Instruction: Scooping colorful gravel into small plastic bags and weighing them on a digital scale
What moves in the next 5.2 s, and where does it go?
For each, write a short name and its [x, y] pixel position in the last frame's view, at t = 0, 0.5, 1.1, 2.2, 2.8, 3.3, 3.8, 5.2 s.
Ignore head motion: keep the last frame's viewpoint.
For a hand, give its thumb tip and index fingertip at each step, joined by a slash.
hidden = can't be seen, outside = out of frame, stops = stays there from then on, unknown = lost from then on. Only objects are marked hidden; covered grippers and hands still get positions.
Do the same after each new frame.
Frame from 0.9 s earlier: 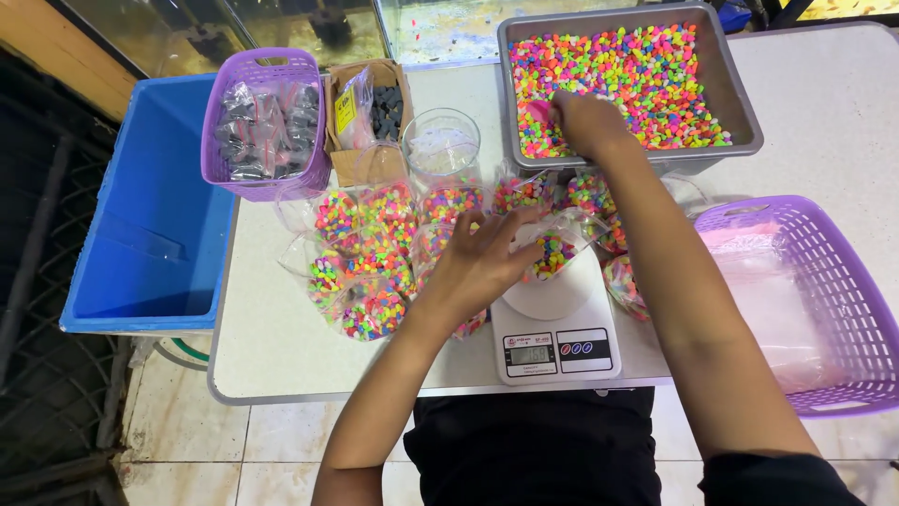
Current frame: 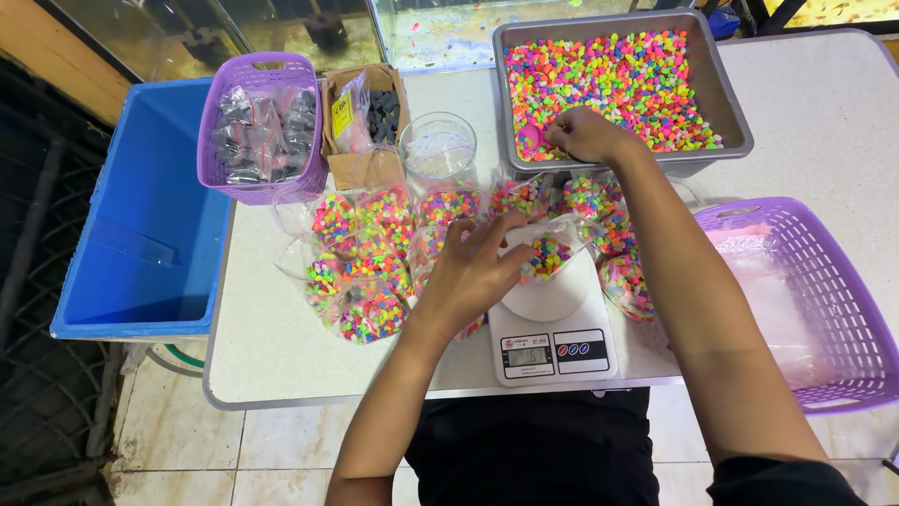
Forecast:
pink plastic scoop: [534, 136] [539, 141] [558, 118] [555, 230] [629, 144] [593, 99] [558, 125] [572, 171]
right hand: [553, 139]/[548, 148] [565, 139]/[559, 150] [576, 112]/[604, 126] [586, 249]/[585, 243] [655, 135]/[688, 157] [604, 89]/[612, 99] [568, 124]/[566, 137] [599, 149]/[588, 171]

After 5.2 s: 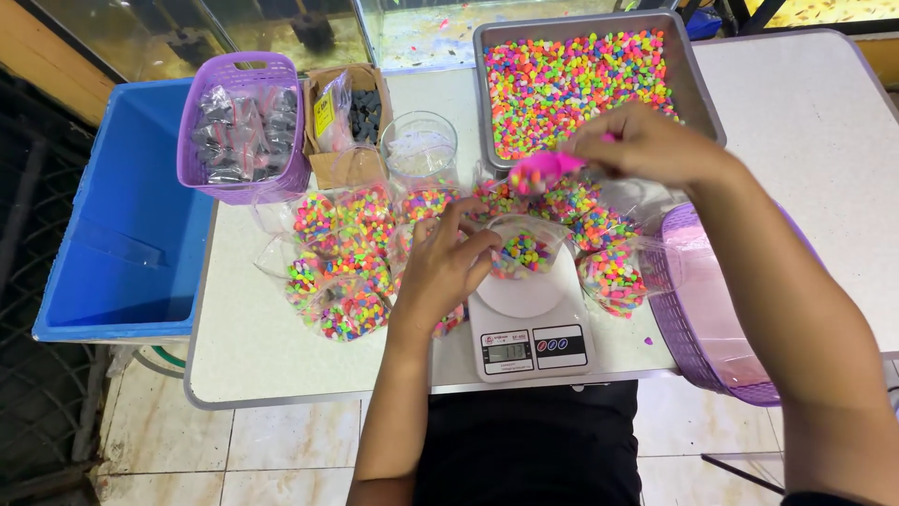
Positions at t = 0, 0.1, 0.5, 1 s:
pink plastic scoop: [548, 169] [552, 195] [549, 229] [523, 234]
right hand: [573, 147]/[563, 168] [578, 173]/[571, 199] [576, 217]/[577, 233] [545, 233]/[552, 237]

